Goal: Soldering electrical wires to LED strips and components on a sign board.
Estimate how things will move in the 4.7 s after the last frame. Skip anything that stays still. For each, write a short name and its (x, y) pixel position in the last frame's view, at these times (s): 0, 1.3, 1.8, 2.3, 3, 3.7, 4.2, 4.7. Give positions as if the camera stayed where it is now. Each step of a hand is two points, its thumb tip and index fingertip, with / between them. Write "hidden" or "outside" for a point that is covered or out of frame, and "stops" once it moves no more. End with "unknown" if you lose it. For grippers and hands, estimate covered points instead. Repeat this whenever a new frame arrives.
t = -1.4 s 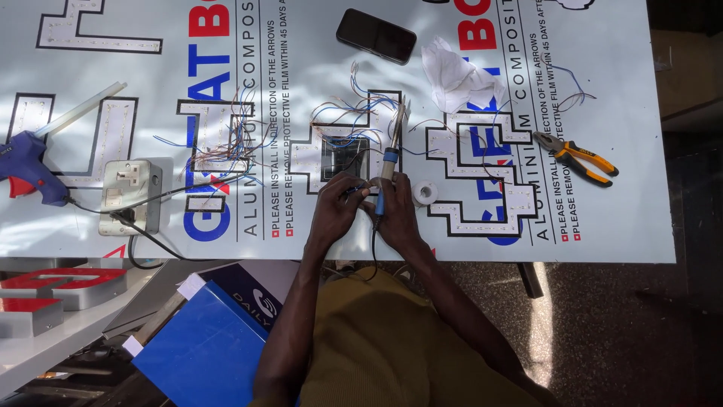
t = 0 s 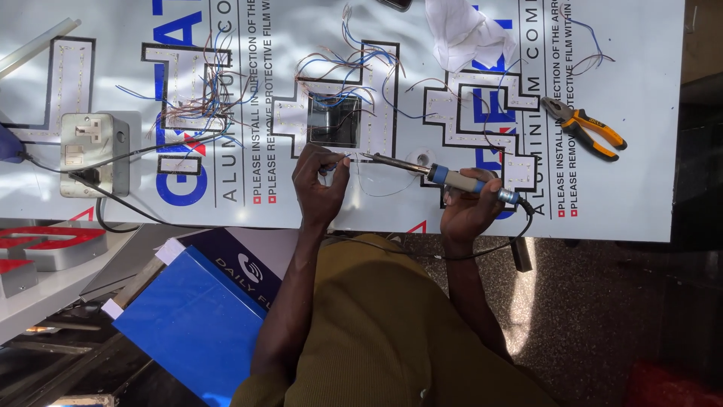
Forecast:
blue and grey soldering iron: (441, 175) (436, 175) (436, 175) (441, 170) (464, 155) (398, 134) (412, 140) (442, 172)
short blue and brown wire pair: (336, 156) (339, 161) (339, 160) (336, 153) (352, 94) (341, 101) stops
short blue and brown wire pair: hidden hidden hidden hidden hidden (196, 107) (247, 85) (321, 115)
left hand: (347, 156)/(345, 158) (349, 158)/(347, 160) (349, 159)/(348, 161) (347, 155)/(346, 157) (360, 121)/(359, 121) (200, 108)/(203, 103) (248, 84)/(251, 81) (342, 139)/(345, 139)
right hand: (498, 184)/(471, 176) (497, 186)/(466, 177) (494, 186)/(465, 178) (505, 183)/(468, 171) (521, 180)/(488, 158) (456, 148)/(422, 131) (467, 155)/(435, 141) (504, 192)/(467, 173)

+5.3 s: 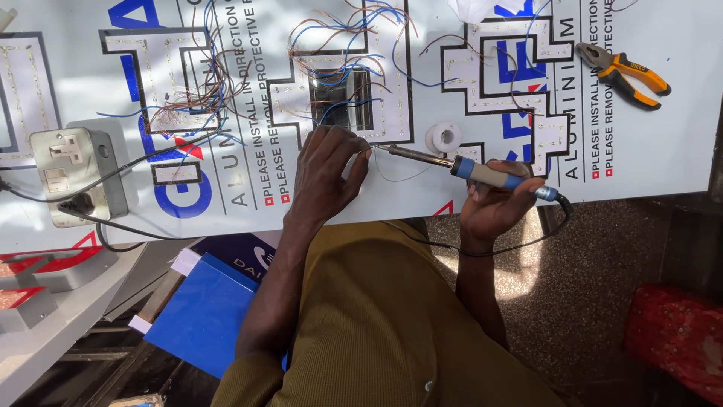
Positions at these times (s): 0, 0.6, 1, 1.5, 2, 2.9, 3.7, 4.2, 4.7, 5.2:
blue and grey soldering iron: (463, 167) (465, 168) (464, 169) (469, 168) (487, 157) (451, 134) (470, 162) (463, 164) stops
short blue and brown wire pair: (339, 111) (339, 111) (339, 112) (340, 111) (363, 91) (355, 100) stops
short blue and brown wire pair: hidden hidden hidden hidden hidden (215, 130) (338, 120) stops
left hand: (365, 150)/(367, 151) (365, 149)/(365, 152) (368, 149)/(370, 149) (368, 150)/(370, 151) (376, 82)/(373, 91) (225, 149)/(238, 144) (363, 148)/(366, 148) stops
right hand: (541, 189)/(497, 169) (542, 192)/(498, 171) (540, 192)/(498, 173) (546, 193)/(500, 172) (558, 182)/(512, 160) (530, 147)/(482, 129) (549, 186)/(504, 165) (544, 184)/(501, 169) stops

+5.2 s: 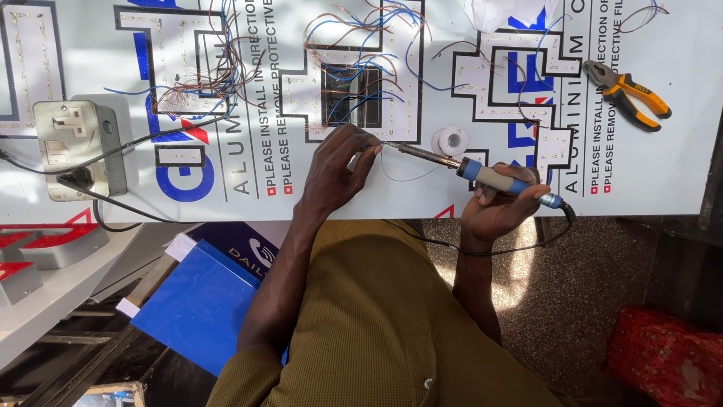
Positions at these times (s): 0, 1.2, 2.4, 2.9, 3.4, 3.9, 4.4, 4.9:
blue and grey soldering iron: (470, 170) (503, 167) (446, 139) (471, 139) (463, 142) (472, 159) stops
short blue and brown wire pair: (349, 114) (387, 87) (363, 98) stops
short blue and brown wire pair: hidden hidden (258, 76) (280, 74) (305, 116) (328, 124) stops
left hand: (376, 146)/(381, 144) (400, 95)/(399, 96) (265, 72)/(267, 67) (293, 67)/(297, 72) (355, 129)/(357, 128) (371, 140)/(379, 141) (376, 146)/(380, 149) (378, 146)/(382, 149)
right hand: (543, 194)/(503, 177) (571, 195)/(530, 176) (524, 155)/(473, 135) (545, 161)/(499, 138) (540, 158)/(492, 137) (549, 178)/(503, 160) (549, 182)/(503, 165) (551, 185)/(505, 168)

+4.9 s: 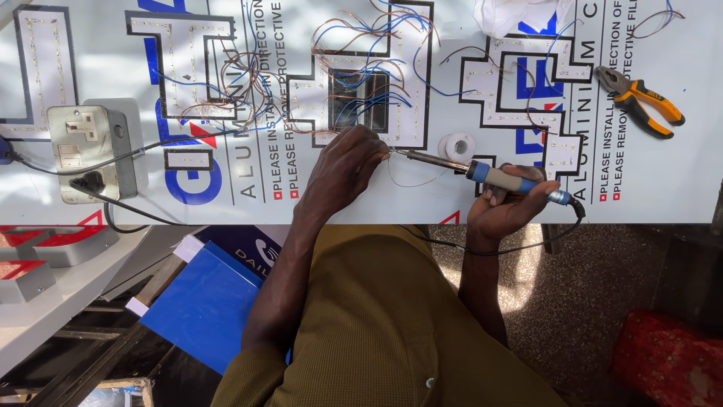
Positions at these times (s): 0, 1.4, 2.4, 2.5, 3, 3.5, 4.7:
blue and grey soldering iron: (479, 171) (484, 167) (501, 155) (497, 152) (455, 137) (451, 136) (480, 168)
short blue and brown wire pair: (337, 132) (341, 127) (392, 67) (376, 72) (376, 72) (376, 72) hidden
short blue and brown wire pair: hidden hidden hidden hidden (234, 92) (263, 113) (357, 109)
left hand: (384, 153)/(388, 155) (382, 148)/(387, 149) (395, 68)/(409, 64) (362, 63)/(380, 52) (234, 95)/(239, 86) (277, 113)/(275, 115) (378, 146)/(380, 150)
right hand: (557, 194)/(511, 175) (559, 190)/(514, 172) (569, 181)/(525, 159) (566, 178)/(523, 157) (529, 150)/(481, 138) (526, 154)/(481, 133) (559, 189)/(510, 168)

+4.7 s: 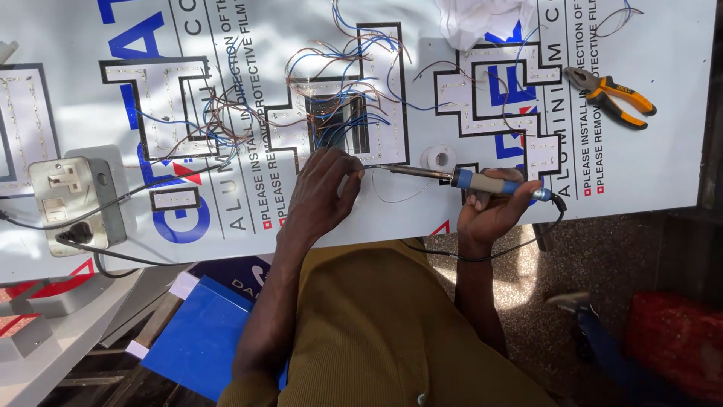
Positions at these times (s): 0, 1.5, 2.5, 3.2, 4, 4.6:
blue and grey soldering iron: (462, 179) (455, 183) (459, 184) (493, 177) (445, 153) (457, 161)
short blue and brown wire pair: (336, 136) (332, 140) (332, 141) (371, 104) (333, 117) (333, 117)
short blue and brown wire pair: hidden hidden hidden hidden (217, 116) (204, 84)
left hand: (360, 170)/(362, 173) (364, 170)/(365, 172) (362, 174)/(365, 176) (389, 111)/(391, 120) (211, 113)/(215, 106) (195, 68)/(196, 72)
right hand: (541, 192)/(492, 176) (529, 198)/(489, 184) (534, 201)/(491, 186) (561, 202)/(519, 183) (517, 166)/(472, 155) (528, 180)/(485, 164)

